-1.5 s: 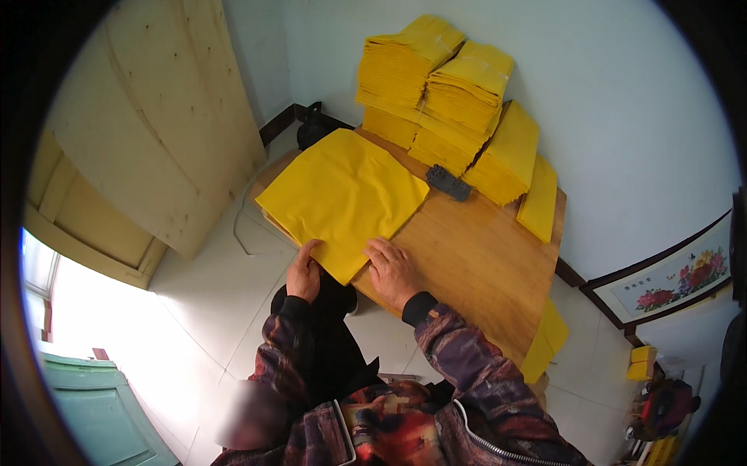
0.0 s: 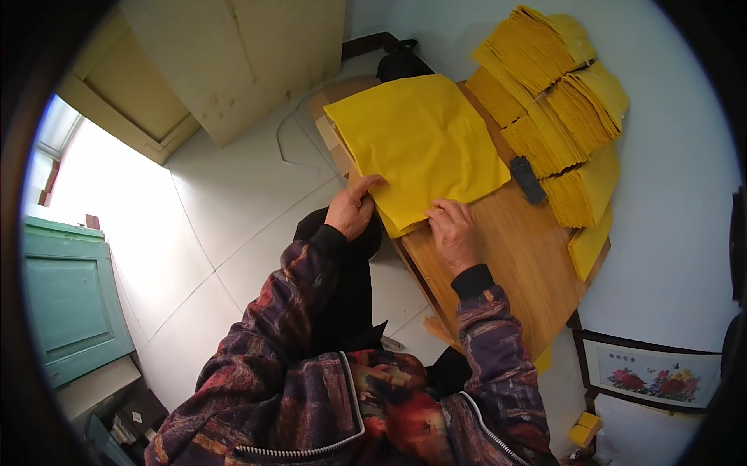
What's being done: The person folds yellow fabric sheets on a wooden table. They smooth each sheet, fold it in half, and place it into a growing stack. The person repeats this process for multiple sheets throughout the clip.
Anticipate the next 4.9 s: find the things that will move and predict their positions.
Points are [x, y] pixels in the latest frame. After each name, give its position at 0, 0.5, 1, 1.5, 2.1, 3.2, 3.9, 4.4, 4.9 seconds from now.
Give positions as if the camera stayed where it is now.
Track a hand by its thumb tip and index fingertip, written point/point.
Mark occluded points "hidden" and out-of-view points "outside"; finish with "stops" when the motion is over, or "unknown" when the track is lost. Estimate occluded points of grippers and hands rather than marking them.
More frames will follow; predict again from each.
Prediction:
left hand: [367, 198]/[378, 184] [369, 197]/[382, 188] [385, 195]/[387, 184] [377, 186]/[381, 188] [380, 184]/[384, 188] [381, 181]/[384, 189] [381, 185]/[384, 190] [381, 187]/[384, 192] [374, 199]/[384, 189]
right hand: [432, 219]/[430, 212] [434, 211]/[437, 207] [433, 198]/[439, 201] [499, 195]/[511, 183] [509, 200]/[513, 193] [426, 211]/[431, 211] [423, 227]/[425, 212] [423, 220]/[428, 217] [422, 221]/[429, 217]

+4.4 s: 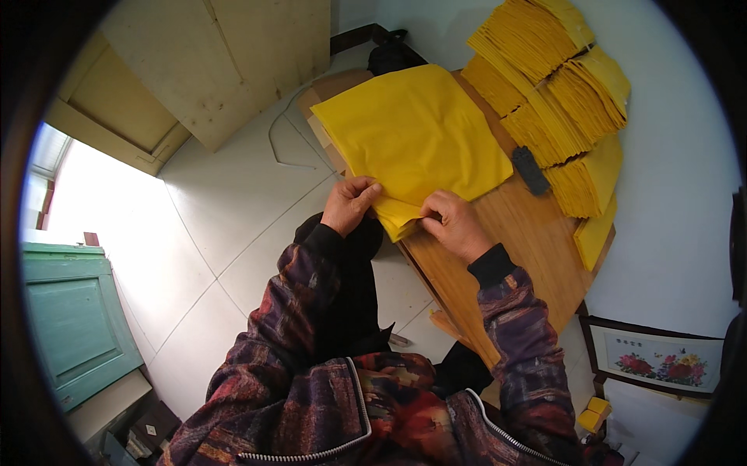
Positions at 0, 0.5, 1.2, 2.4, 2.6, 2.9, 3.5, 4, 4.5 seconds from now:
left hand: [379, 186]/[383, 191] [373, 200]/[383, 188] [379, 186]/[382, 192] [371, 190]/[374, 197] [374, 187]/[378, 194] [378, 186]/[381, 193] [378, 185]/[383, 191] [377, 193]/[382, 190] [380, 187]/[382, 191]
right hand: [425, 219]/[429, 216] [424, 220]/[431, 215] [425, 223]/[428, 215] [525, 179]/[528, 177] [526, 178]/[532, 179] [474, 210]/[477, 203] [425, 223]/[426, 220] [425, 216]/[430, 214] [421, 228]/[426, 208]

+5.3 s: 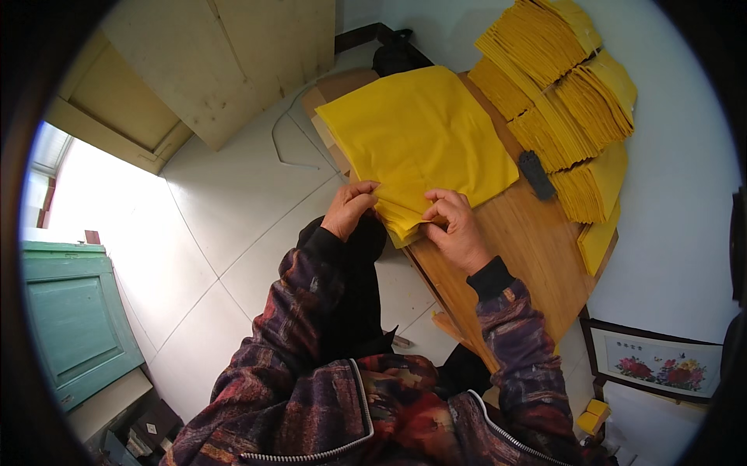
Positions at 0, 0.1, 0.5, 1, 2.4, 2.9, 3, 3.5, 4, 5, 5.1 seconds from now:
left hand: [376, 201]/[387, 194] [375, 205]/[389, 193] [385, 191]/[390, 196] [382, 191]/[387, 195] [385, 190]/[388, 195] [372, 208]/[387, 192] [375, 208]/[388, 192] [385, 189]/[388, 194] [380, 190]/[388, 194] [377, 206]/[392, 192] [376, 208]/[392, 193]
right hand: [428, 227]/[431, 219] [428, 227]/[431, 218] [429, 227]/[435, 202] [431, 225]/[429, 221] [428, 227]/[430, 223] [427, 225]/[433, 223] [427, 224]/[433, 221] [430, 227]/[432, 216] [430, 225]/[432, 224] stops

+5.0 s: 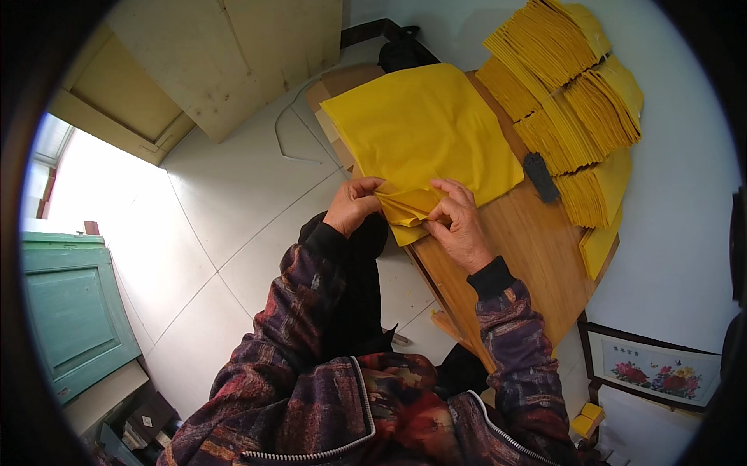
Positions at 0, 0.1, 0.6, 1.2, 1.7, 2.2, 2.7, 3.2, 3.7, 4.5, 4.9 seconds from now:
left hand: [380, 203]/[395, 190] [379, 205]/[395, 190] [390, 190]/[395, 191] [390, 186]/[391, 193] [382, 187]/[384, 194] [386, 184]/[387, 192] [390, 185]/[391, 192] [389, 186]/[391, 193] [386, 187]/[389, 193] [389, 187]/[391, 192] [380, 189]/[388, 190]
right hand: [429, 224]/[438, 221] [428, 224]/[437, 221] [429, 222]/[438, 211] [431, 224]/[432, 222] [508, 199]/[517, 191] [539, 194]/[546, 184] [430, 235]/[427, 220] [431, 229]/[428, 222] [432, 224]/[437, 221] [431, 224]/[431, 211] [431, 224]/[434, 219]

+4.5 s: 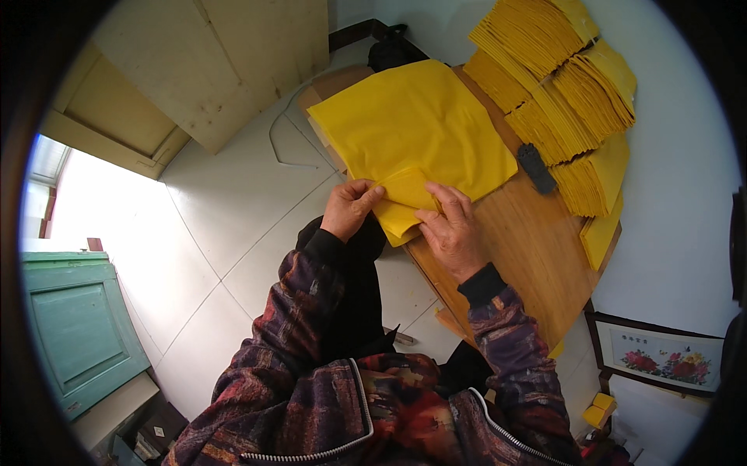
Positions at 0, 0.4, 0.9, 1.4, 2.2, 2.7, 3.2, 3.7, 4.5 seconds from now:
left hand: [381, 188]/[384, 194] [373, 191]/[381, 191] [382, 189]/[386, 193] [376, 191]/[383, 193] [371, 202]/[385, 191] [372, 206]/[387, 192] [382, 192]/[387, 192] [381, 191]/[386, 193] [372, 191]/[377, 195]
right hand: [425, 223]/[424, 210] [426, 223]/[428, 218] [431, 220]/[432, 201] [425, 221]/[427, 220] [425, 222]/[430, 219] [424, 223]/[431, 218] [429, 218]/[436, 200] [426, 218]/[426, 216] [534, 187]/[538, 184]

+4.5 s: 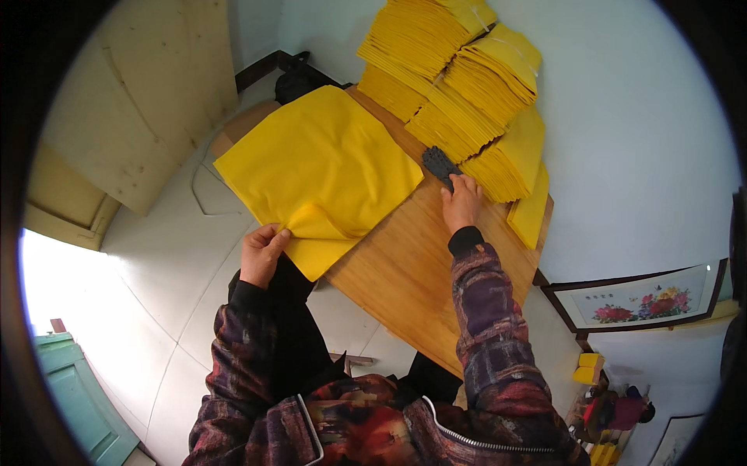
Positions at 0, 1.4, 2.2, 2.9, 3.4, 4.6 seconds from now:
right hand: [449, 187]/[453, 183] [342, 252]/[338, 248] stops

